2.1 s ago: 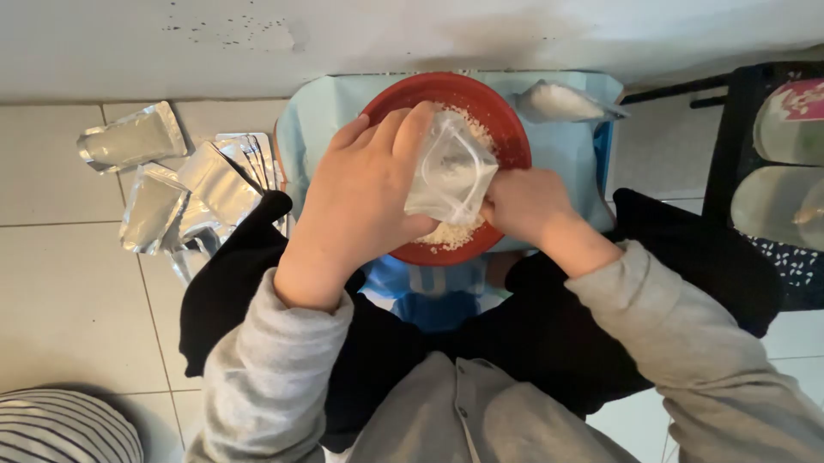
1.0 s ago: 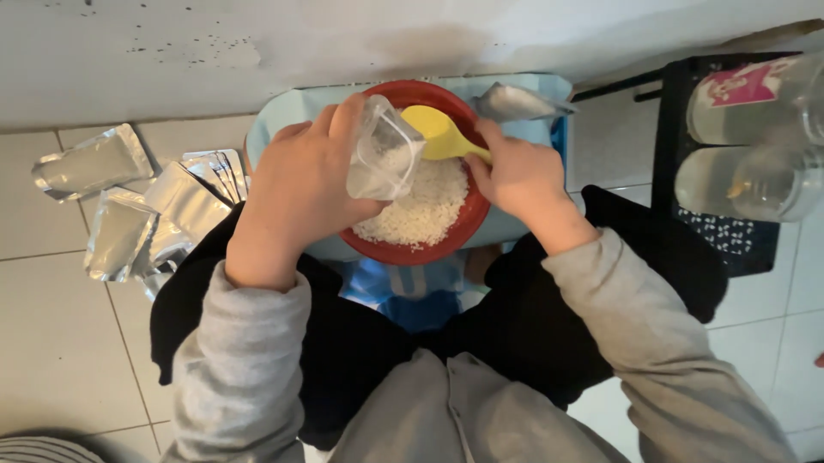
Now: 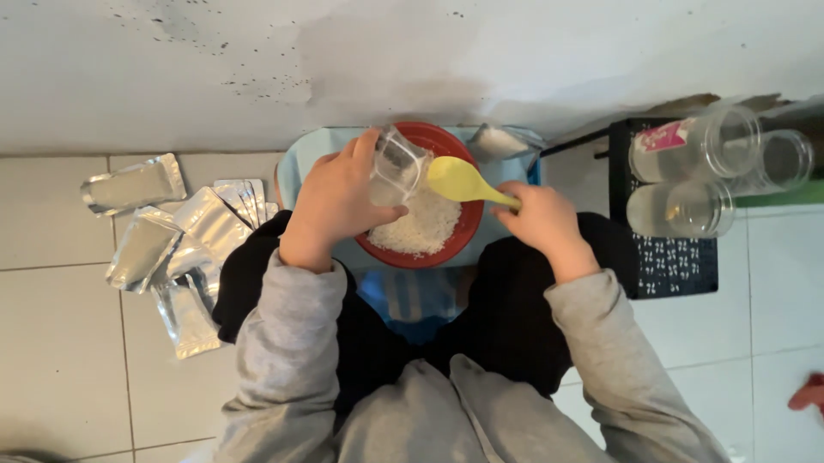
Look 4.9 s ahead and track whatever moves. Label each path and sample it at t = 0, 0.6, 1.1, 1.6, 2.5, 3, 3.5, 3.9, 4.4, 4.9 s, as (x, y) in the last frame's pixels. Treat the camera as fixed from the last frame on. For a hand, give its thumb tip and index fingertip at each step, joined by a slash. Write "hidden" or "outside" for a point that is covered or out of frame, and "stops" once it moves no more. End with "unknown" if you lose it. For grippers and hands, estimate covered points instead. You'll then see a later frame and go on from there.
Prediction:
clear and silver stand-up pouch: (398, 166) (392, 151) (377, 143) (389, 144) (365, 142) (382, 152) (379, 152) (377, 153) (381, 154) (387, 151)
yellow plastic rice spoon: (471, 185) (461, 177) (466, 164) (456, 160) (443, 154) (413, 183) (419, 216) (454, 217) (426, 222) (425, 187)
left hand: (400, 217)/(376, 135) (393, 201)/(381, 118) (385, 194)/(372, 103) (395, 188)/(386, 110) (374, 186)/(361, 105) (387, 197)/(379, 114) (382, 198)/(376, 114) (380, 200)/(373, 113) (385, 203)/(378, 114) (388, 199)/(386, 113)
right hand: (497, 210)/(497, 191) (493, 187)/(490, 178) (487, 181)/(497, 178) (478, 172)/(478, 172) (472, 170)/(463, 155) (441, 195)/(416, 182) (457, 214)/(431, 214) (495, 202)/(473, 211) (454, 211)/(435, 212) (449, 184)/(429, 179)

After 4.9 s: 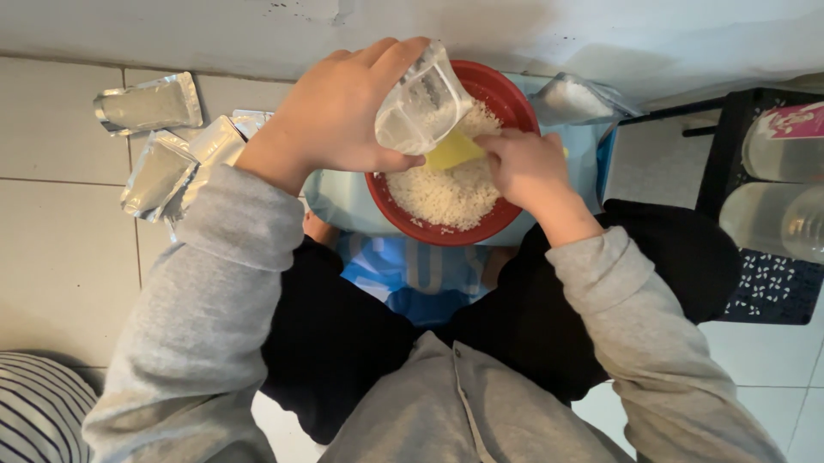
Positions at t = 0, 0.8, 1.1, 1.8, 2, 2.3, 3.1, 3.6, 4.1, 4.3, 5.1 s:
clear and silver stand-up pouch: (424, 100) (448, 99) (446, 101) (428, 104) (426, 102) (429, 106) (449, 111) (466, 115) (451, 117) (444, 122) (427, 135)
yellow plastic rice spoon: (466, 149) (483, 163) (496, 136) (489, 157) (497, 137) (507, 126) (512, 133) (496, 163) (499, 171) (517, 140) (550, 109)
left hand: (417, 164)/(429, 46) (438, 158)/(458, 44) (436, 164)/(453, 43) (419, 169)/(435, 45) (420, 169)/(432, 44) (420, 171)/(434, 49) (439, 174)/(459, 53) (452, 179)/(480, 59) (440, 182)/(465, 61) (431, 182)/(455, 64) (417, 190)/(429, 88)
right hand: (496, 150)/(473, 141) (512, 160)/(498, 154) (523, 136)/(513, 131) (522, 153)/(501, 155) (535, 140)/(515, 136) (538, 135)/(526, 125) (542, 138)/(527, 131) (520, 154)/(495, 150) (525, 161)/(503, 161) (543, 140)/(530, 132) (586, 101)/(576, 95)

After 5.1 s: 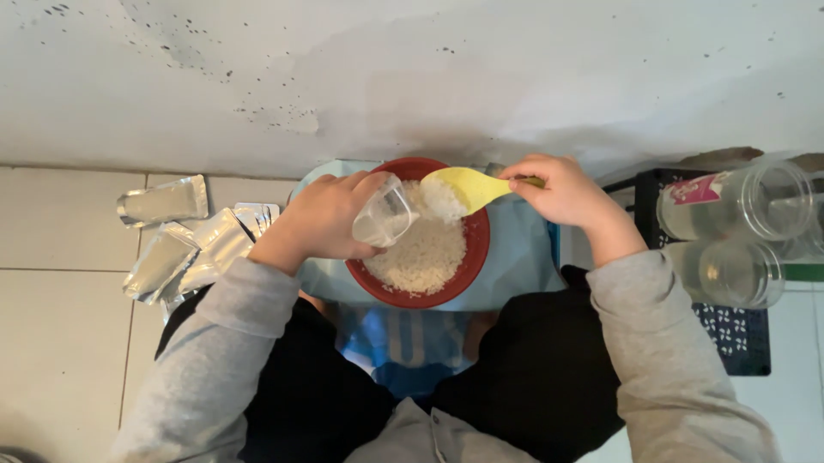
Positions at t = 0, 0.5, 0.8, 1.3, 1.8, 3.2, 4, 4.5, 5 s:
clear and silver stand-up pouch: (385, 212) (388, 209) (386, 205) (380, 208) (381, 210) (412, 202) stops
yellow plastic rice spoon: (484, 189) (482, 194) (476, 183) (474, 189) (475, 199) (493, 153) (494, 164) (496, 161) (487, 166)
left hand: (379, 256)/(385, 177) (374, 246)/(385, 175) (373, 244)/(384, 173) (369, 249)/(377, 176) (374, 254)/(374, 180) (420, 241)/(410, 165) stops
right hand: (510, 182)/(502, 178) (507, 186)/(496, 181) (506, 179)/(496, 173) (502, 181)/(494, 175) (500, 187)/(491, 182) (530, 162)/(523, 148) (532, 171)/(526, 163) (534, 168)/(527, 160) (527, 171)/(519, 163)

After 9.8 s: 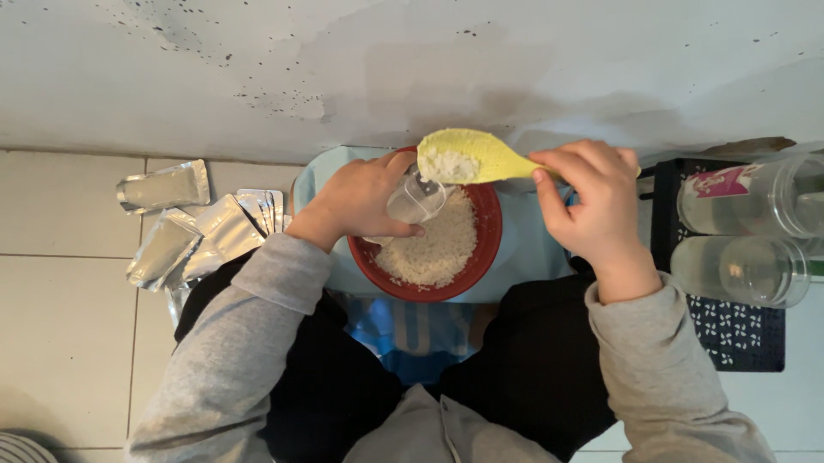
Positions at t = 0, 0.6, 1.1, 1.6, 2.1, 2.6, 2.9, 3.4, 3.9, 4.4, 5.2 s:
yellow plastic rice spoon: (497, 159) (500, 157) (497, 167) (506, 157) (504, 159) (499, 168) (506, 160) (510, 169) (501, 179) (517, 171) (510, 151)
left hand: (422, 239)/(414, 160) (421, 239)/(412, 162) (421, 239)/(412, 162) (419, 239)/(412, 162) (420, 238)/(413, 162) (419, 240)/(413, 163) (419, 238)/(415, 164) (405, 238)/(425, 173) (400, 233)/(413, 170) (398, 233)/(412, 172) (432, 237)/(420, 160)
right hand: (538, 169)/(531, 161) (540, 168)/(535, 160) (536, 173)/(530, 167) (546, 167)/(541, 160) (545, 167)/(540, 160) (537, 173)/(533, 168) (544, 169)/(539, 163) (549, 172)/(544, 168) (537, 181)/(533, 178) (553, 176)/(550, 170) (547, 164)/(545, 151)

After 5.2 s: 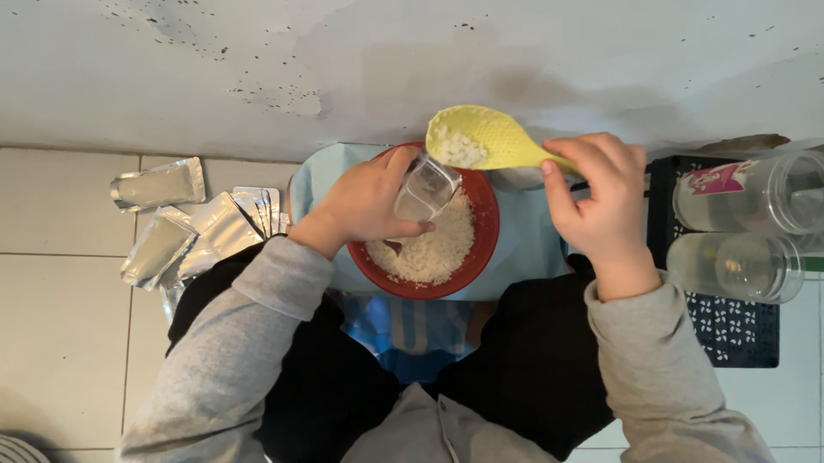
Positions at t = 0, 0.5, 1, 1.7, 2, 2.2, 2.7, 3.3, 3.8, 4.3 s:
yellow plastic rice spoon: (509, 145) (493, 153) (495, 150) (492, 154) (492, 153) (492, 152) (490, 157) (493, 157) (498, 155) (537, 150)
right hand: (545, 159)/(544, 145) (532, 166)/(531, 156) (535, 163)/(533, 153) (530, 164)/(529, 154) (531, 163)/(531, 148) (530, 164)/(531, 149) (526, 167)/(528, 153) (528, 169)/(529, 154) (531, 167)/(534, 151) (567, 170)/(572, 153)

